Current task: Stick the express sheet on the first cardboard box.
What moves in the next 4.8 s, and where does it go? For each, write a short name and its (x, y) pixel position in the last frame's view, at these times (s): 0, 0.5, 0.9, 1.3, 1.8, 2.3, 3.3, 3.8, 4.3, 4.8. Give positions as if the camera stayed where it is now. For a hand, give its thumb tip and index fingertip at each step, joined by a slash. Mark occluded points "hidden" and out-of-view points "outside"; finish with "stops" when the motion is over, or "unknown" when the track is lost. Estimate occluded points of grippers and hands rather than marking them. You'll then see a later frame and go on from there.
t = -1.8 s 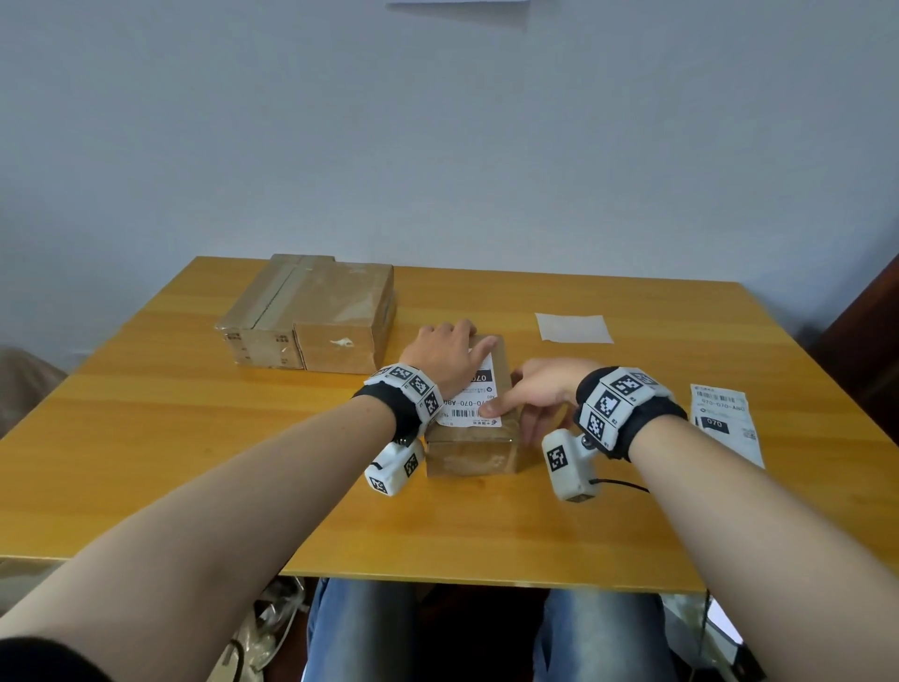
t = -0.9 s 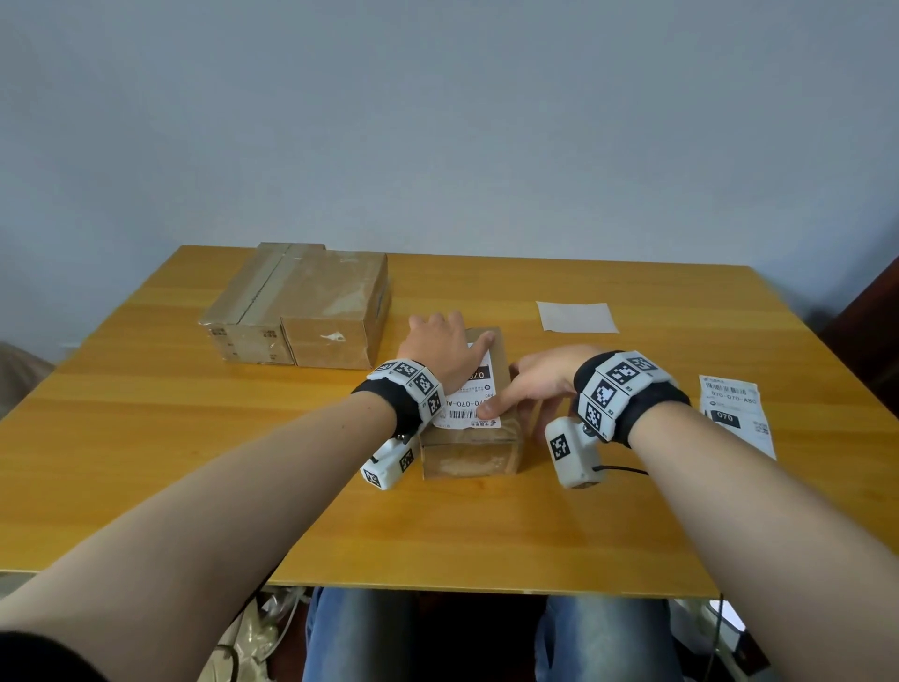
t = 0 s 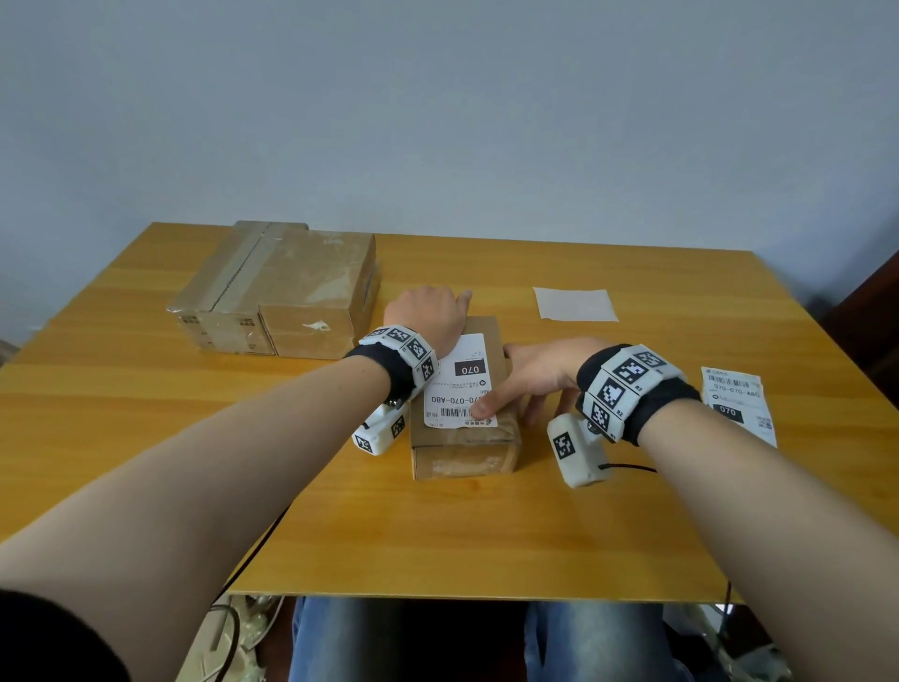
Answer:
small cardboard box: (465, 402) (465, 400) (470, 393) (489, 389) (485, 421) (484, 426) (494, 420) (493, 422) (494, 419) (470, 319)
left hand: (467, 291)/(439, 324) (451, 288)/(449, 297) (455, 325)/(422, 309) (441, 350)/(415, 345) (469, 401)/(422, 431) (480, 402)/(423, 439) (474, 390)/(430, 419) (481, 381)/(451, 402) (471, 372)/(450, 415) (442, 327)/(423, 322)
right hand: (478, 411)/(485, 389) (477, 410)/(481, 390) (498, 364)/(524, 325) (526, 320)/(553, 335) (494, 326)/(525, 336) (498, 321)/(538, 369) (556, 284)/(555, 336) (526, 306)/(557, 351) (587, 283)/(571, 325) (510, 302)/(508, 301)

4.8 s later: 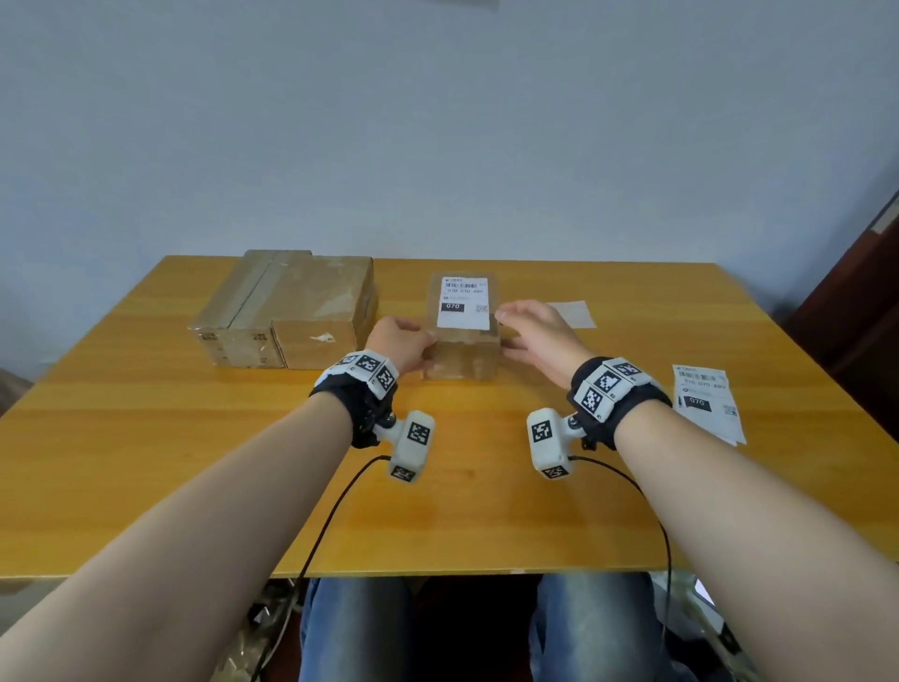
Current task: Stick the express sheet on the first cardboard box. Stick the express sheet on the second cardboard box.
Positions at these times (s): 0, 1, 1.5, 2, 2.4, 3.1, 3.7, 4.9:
small cardboard box: (462, 326) (491, 252) (494, 260) stops
printed express sheet: (707, 401) (707, 401) (707, 401) (707, 401) (537, 393) (522, 397) (515, 386) (495, 336)
left hand: (438, 335)/(420, 333) (468, 271)/(450, 266) (513, 327)/(479, 313) (539, 360)/(532, 360) (514, 376)/(513, 351) (508, 408)/(497, 365) (495, 371)/(505, 363) (483, 294)/(489, 304)
right hand: (497, 310)/(495, 310) (523, 279)/(516, 262) (652, 349)/(663, 356) (604, 352)/(591, 340) (568, 378)/(566, 360) (531, 388)/(540, 369) (530, 350)/(530, 352) (505, 299)/(500, 300)

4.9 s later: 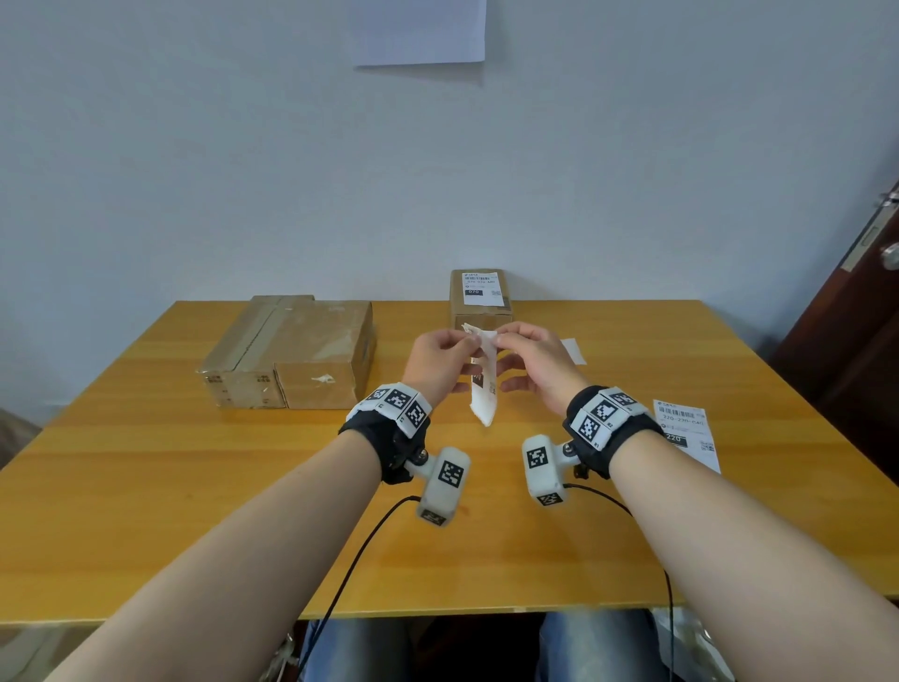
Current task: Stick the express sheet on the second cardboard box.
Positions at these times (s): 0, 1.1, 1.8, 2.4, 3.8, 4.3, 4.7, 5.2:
cardboard box with torn patch: (324, 354) (324, 354) (324, 354) (324, 354) (454, 419) stops
printed express sheet: (482, 375) (479, 336) (469, 347) (466, 392) (493, 322) (457, 358) (460, 352) (450, 354)
blank backing paper: hidden (550, 337) (606, 342) (549, 353) stops
left hand: (472, 335)/(478, 344) (439, 335)/(447, 334) (453, 350)/(457, 352) (481, 350)/(489, 371) (427, 399)/(439, 386) (446, 348)/(446, 334) (435, 334)/(438, 332) (430, 343)/(434, 337)
right hand: (493, 339)/(489, 340) (581, 342)/(575, 342) (650, 352)/(635, 357) (473, 375)/(480, 358) (517, 332)/(512, 329) (479, 354)/(475, 348) (487, 362)/(485, 358) (465, 373)/(479, 371)

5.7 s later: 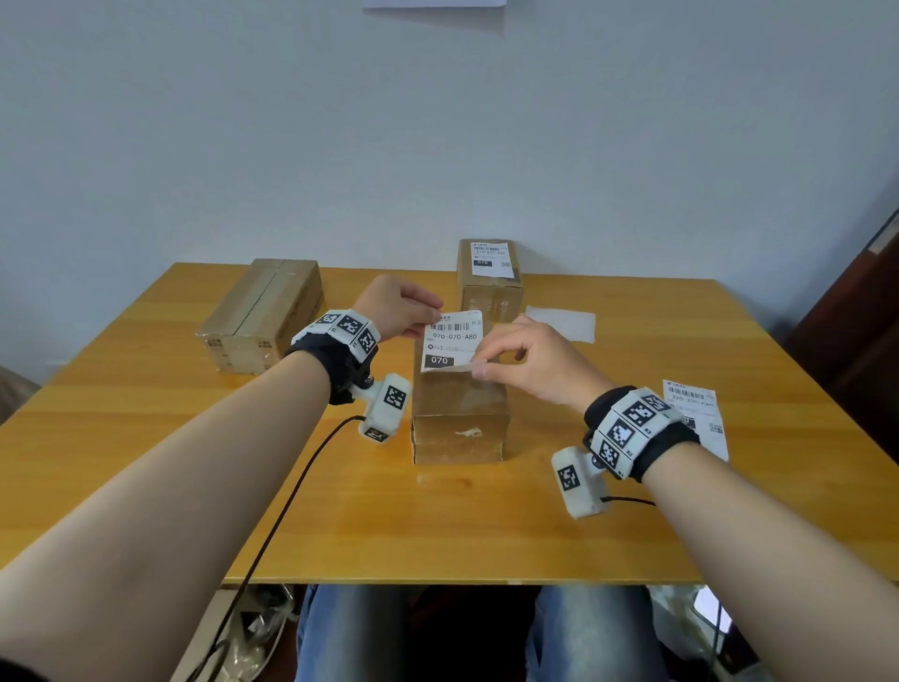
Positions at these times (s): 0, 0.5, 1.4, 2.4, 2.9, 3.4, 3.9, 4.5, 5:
cardboard box with torn patch: (459, 397) (459, 397) (459, 397) (459, 397) (459, 397) (480, 418) (486, 425) (488, 420) (488, 418)
printed express sheet: (452, 340) (455, 346) (460, 349) (459, 358) (462, 354) (489, 381) (490, 398) (495, 395) (496, 391)
left hand: (436, 315)/(439, 310) (441, 316)/(442, 313) (446, 322)/(446, 317) (436, 335)/(424, 329) (451, 369)/(452, 342) (469, 399)/(480, 356) (477, 407)/(476, 358) (474, 415)/(460, 359) (476, 418)/(463, 359)
right hand: (472, 369)/(472, 370) (480, 383)/(476, 378) (486, 390)/(479, 377) (481, 381)/(476, 379) (471, 377)/(465, 347) (494, 348)/(499, 328) (458, 343)/(480, 340) (471, 330)/(502, 352) (484, 314)/(513, 345)

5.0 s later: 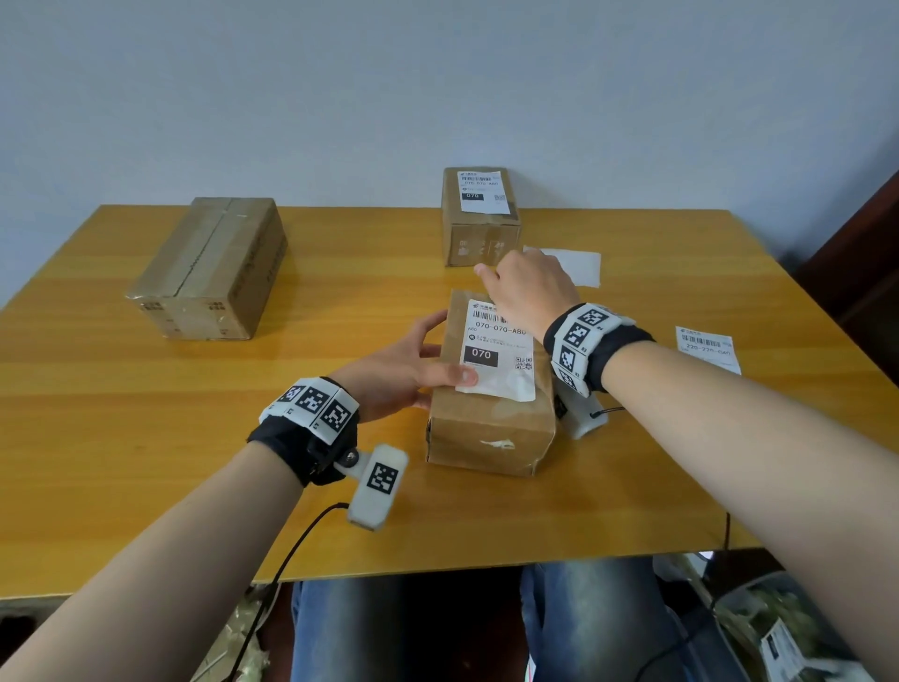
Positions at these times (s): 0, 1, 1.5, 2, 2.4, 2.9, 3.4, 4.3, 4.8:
cardboard box with torn patch: (492, 387) (466, 390) (417, 352) (434, 351) (465, 368) (465, 367) (466, 362) (474, 353) (471, 350)
printed express sheet: (497, 350) (476, 358) (424, 325) (438, 321) (467, 345) (468, 343) (470, 341) (476, 331) (474, 330)
left hand: (477, 386)/(457, 314) (446, 357)/(447, 327) (321, 253)/(312, 259) (419, 335)/(391, 335) (456, 353)/(426, 344) (460, 332)/(427, 342) (457, 340)/(427, 340) (461, 348)/(434, 339) (449, 336)/(432, 337)
right hand: (480, 259)/(514, 295) (483, 276)/(488, 291) (462, 303)/(490, 307) (477, 291)/(497, 320) (428, 292)/(457, 271) (441, 278)/(475, 269) (443, 265)/(488, 300) (459, 232)/(498, 270) (473, 223)/(496, 269)

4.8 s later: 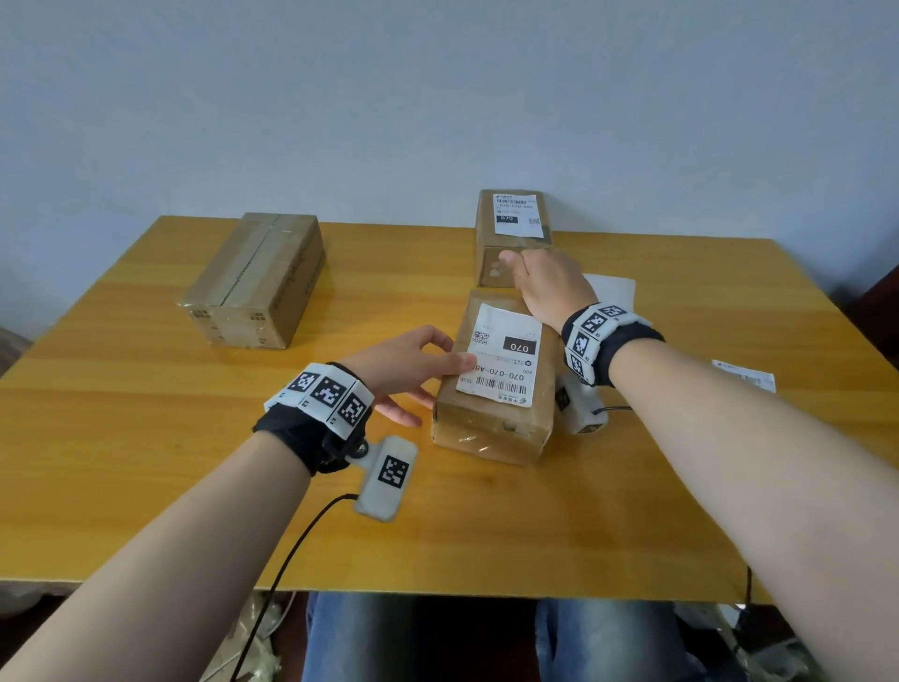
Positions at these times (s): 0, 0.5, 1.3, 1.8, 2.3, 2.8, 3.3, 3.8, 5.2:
cardboard box with torn patch: (497, 375) (475, 374) (441, 390) (424, 410) (426, 413) (425, 407) (425, 408) (426, 407) (471, 378)
printed express sheet: (501, 354) (467, 349) (433, 354) (427, 378) (423, 379) (422, 372) (424, 374) (424, 372) (489, 349)
left hand: (476, 360)/(459, 359) (431, 328)/(421, 331) (389, 277)/(378, 284) (454, 318)/(412, 320) (421, 304)/(405, 329) (404, 287)/(395, 319) (423, 287)/(414, 308) (425, 265)/(404, 306) (459, 374)/(470, 303)
right hand: (506, 248)/(526, 294) (512, 280)/(512, 260) (487, 357)/(489, 329) (466, 387)/(458, 373) (455, 380)/(447, 360) (455, 377)/(451, 351) (452, 375)/(447, 343) (454, 375)/(448, 343) (512, 311)/(526, 299)

